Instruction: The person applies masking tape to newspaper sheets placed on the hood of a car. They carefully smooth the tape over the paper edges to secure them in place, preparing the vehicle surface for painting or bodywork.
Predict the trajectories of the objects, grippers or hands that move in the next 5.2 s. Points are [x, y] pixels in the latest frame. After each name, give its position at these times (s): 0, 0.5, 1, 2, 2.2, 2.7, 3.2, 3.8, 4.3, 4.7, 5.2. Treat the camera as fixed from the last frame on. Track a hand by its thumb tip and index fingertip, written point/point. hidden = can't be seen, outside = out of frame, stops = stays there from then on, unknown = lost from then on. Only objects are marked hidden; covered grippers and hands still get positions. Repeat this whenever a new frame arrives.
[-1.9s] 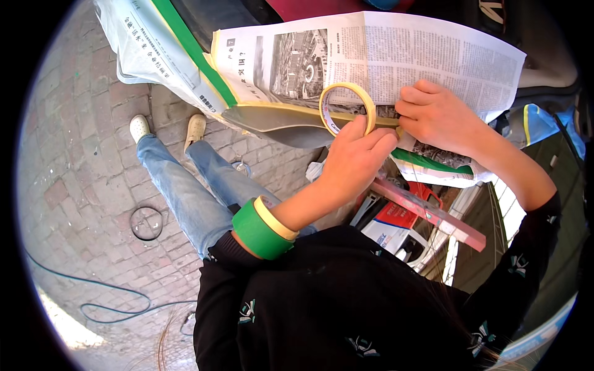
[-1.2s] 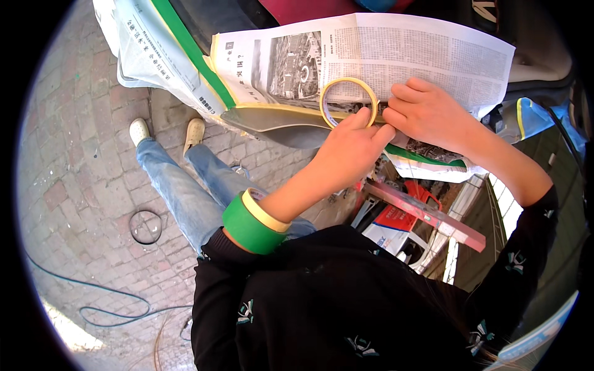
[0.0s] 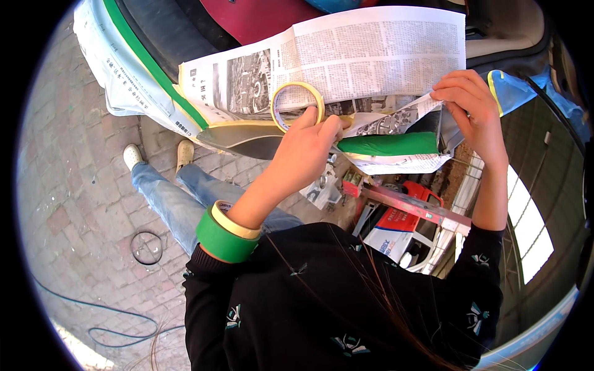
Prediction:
yellow masking tape roll: [297, 108] [297, 106] [294, 113] [286, 100] [284, 84] [197, 94] [174, 119] [197, 138] [309, 160] [312, 172] [271, 119]
narrow newspaper strip: [397, 119] [397, 118] [398, 131] [401, 102] [398, 109] [326, 40] [205, 78] [227, 78] [297, 105] [320, 96] [390, 101]
left hand: [325, 141]/[331, 135] [326, 138]/[331, 132] [324, 143]/[329, 140] [331, 115]/[337, 114] [338, 103]/[341, 102] [255, 88]/[252, 84] [223, 112]/[219, 109] [281, 141]/[282, 137] [344, 190]/[355, 181] [343, 199]/[347, 199] [320, 143]/[330, 141]
right hand: [448, 103]/[441, 93] [448, 100]/[443, 93] [457, 127]/[452, 116] [346, 184]/[343, 144] [339, 188]/[341, 143] [355, 133]/[360, 120] [366, 137]/[355, 130] [344, 152]/[332, 75] [351, 123]/[322, 46] [333, 90]/[319, 76] [456, 79]/[456, 79]

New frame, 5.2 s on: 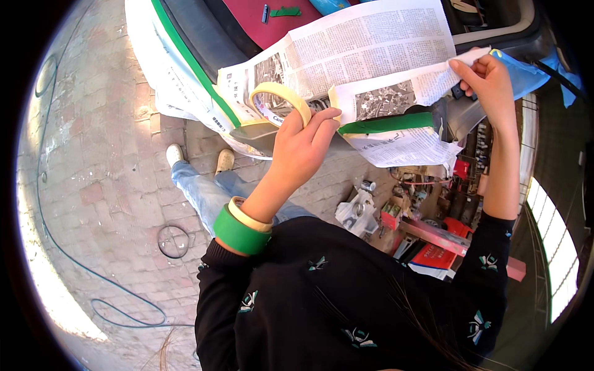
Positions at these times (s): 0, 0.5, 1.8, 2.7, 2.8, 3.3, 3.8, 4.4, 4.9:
yellow masking tape roll: [280, 105] [304, 99] [301, 104] [305, 107] [305, 106] [309, 107] [312, 104] [304, 102] [302, 102]
narrow newspaper strip: [394, 96] [405, 107] [411, 119] [416, 126] [416, 126] [414, 120] stops
left hand: [324, 130]/[331, 126] [339, 131]/[347, 118] [343, 133]/[348, 123] [346, 136]/[351, 126] [347, 136]/[351, 126] [347, 135]/[353, 123] [346, 135]/[351, 123] [332, 130]/[342, 110] [343, 128]/[347, 114]
right hand: [451, 63]/[455, 66] [467, 88]/[478, 94] [479, 109]/[489, 115] [487, 122]/[496, 126] [488, 123]/[497, 127] [481, 110]/[492, 117] [471, 105]/[480, 108] [474, 104]/[482, 108] [476, 107]/[485, 109]

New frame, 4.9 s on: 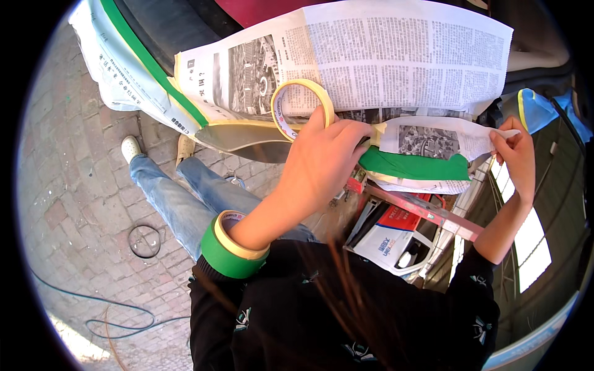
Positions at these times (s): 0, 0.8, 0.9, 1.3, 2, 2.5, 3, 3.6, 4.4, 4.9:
yellow masking tape roll: [303, 109] [307, 106] [308, 106] [311, 103] [299, 99] [311, 114] [306, 116] [308, 111] [286, 79] [328, 124]
narrow newspaper strip: [433, 139] [429, 138] [429, 138] [430, 140] [431, 140] [429, 140] [427, 139] [425, 131] [407, 114] [415, 117]
left hand: [356, 149]/[365, 133] [357, 144]/[361, 141] [357, 146]/[362, 141] [356, 146]/[363, 137] [327, 142]/[354, 119] [345, 164]/[373, 149] [334, 153]/[364, 130] [347, 148]/[362, 128] [352, 103]/[336, 91] [387, 164]/[389, 143]
right hand: [492, 133]/[500, 137] [490, 137]/[497, 143] [490, 138]/[498, 142] [492, 139]/[499, 144] [490, 137]/[497, 142] [490, 138]/[497, 143] [488, 136]/[496, 141] [485, 133]/[489, 135] [478, 126]/[482, 128] [487, 128]/[489, 127]

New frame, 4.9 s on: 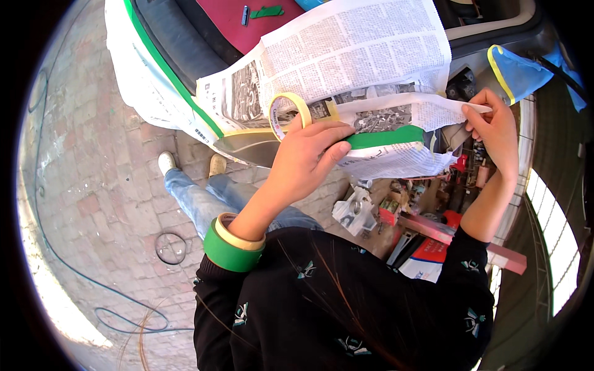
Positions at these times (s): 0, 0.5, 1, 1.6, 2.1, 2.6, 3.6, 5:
yellow masking tape roll: [290, 116] [291, 112] [285, 114] [291, 119] [318, 84] [307, 113] [302, 123] [306, 134]
narrow newspaper strip: [394, 114] [377, 118] [374, 115] [373, 105] [404, 109] [399, 115] stops
strip of yellow masking tape: hidden hidden hidden hidden hidden hidden [365, 104] [383, 127]
left hand: [346, 146]/[351, 130] [355, 155]/[357, 126] [340, 141]/[342, 123] [343, 133]/[341, 122] [329, 159]/[337, 158] [287, 208]/[308, 215] [311, 145]/[333, 129] [321, 158]/[328, 148]
right hand: [466, 106]/[470, 106] [392, 169]/[395, 122] [414, 132]/[418, 106] [433, 131]/[431, 117] [443, 157]/[457, 134] [339, 145]/[357, 134] [413, 130]/[422, 132] [345, 172]/[346, 143]

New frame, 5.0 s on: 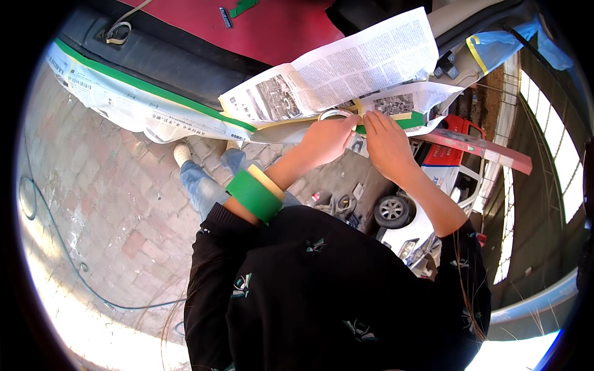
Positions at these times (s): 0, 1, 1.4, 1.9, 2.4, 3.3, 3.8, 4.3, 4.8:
yellow masking tape roll: [336, 118] [333, 124] [334, 121] [338, 123] [327, 113] [281, 105] [304, 102] [308, 96] [309, 85]
strip of yellow masking tape: hidden hidden hidden hidden [359, 132] [378, 133] [377, 113] [385, 95] [384, 84]
left hand: [353, 133]/[355, 124] [344, 143]/[342, 137] [339, 146]/[336, 140] [335, 137]/[339, 119] [324, 117]/[327, 114] [282, 106]/[286, 94] [335, 124]/[328, 122] [351, 109]/[346, 111] [353, 95]/[348, 98]
right hand: [372, 138]/[368, 119] [356, 149]/[361, 127] [362, 128]/[360, 114] [399, 124]/[402, 122] [387, 145]/[392, 146] [419, 139]/[424, 140] [415, 123]/[419, 125] [416, 85]/[421, 85] [412, 76]/[420, 78]

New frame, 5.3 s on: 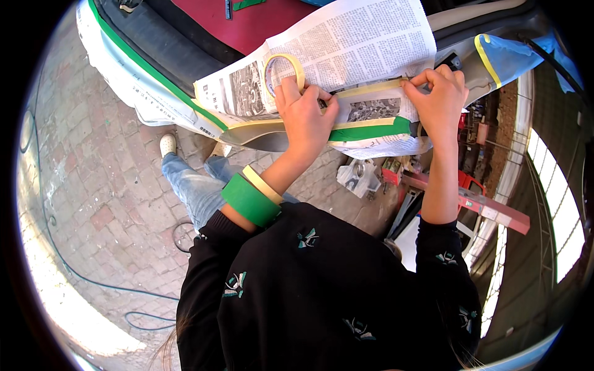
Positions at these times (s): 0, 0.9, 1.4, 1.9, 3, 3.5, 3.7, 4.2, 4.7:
yellow masking tape roll: [283, 75] [271, 89] [310, 82] [344, 67] [351, 70] [361, 68] [365, 67] [375, 64] [376, 58]
narrow newspaper strip: [375, 108] [375, 108] [375, 108] [375, 108] [375, 108] [375, 108] [375, 108] [375, 108] [422, 102]
strip of yellow masking tape: [369, 88] [368, 87] [377, 84] [385, 86] [390, 91] [395, 89] [397, 89] hidden hidden
left hand: [332, 98]/[324, 100] [305, 112]/[311, 98] [318, 112]/[344, 93] [347, 107]/[375, 89] [348, 109]/[370, 89] [362, 111]/[384, 88] [364, 109]/[384, 87] [373, 104]/[397, 89] [376, 100]/[397, 84]
right hand: [407, 83]/[417, 86] [411, 82]/[419, 84] [420, 85]/[424, 85] [408, 81]/[417, 82] [409, 93]/[417, 97] [410, 92]/[417, 94] [412, 90]/[422, 90] [435, 105]/[443, 112] [430, 118]/[426, 92]

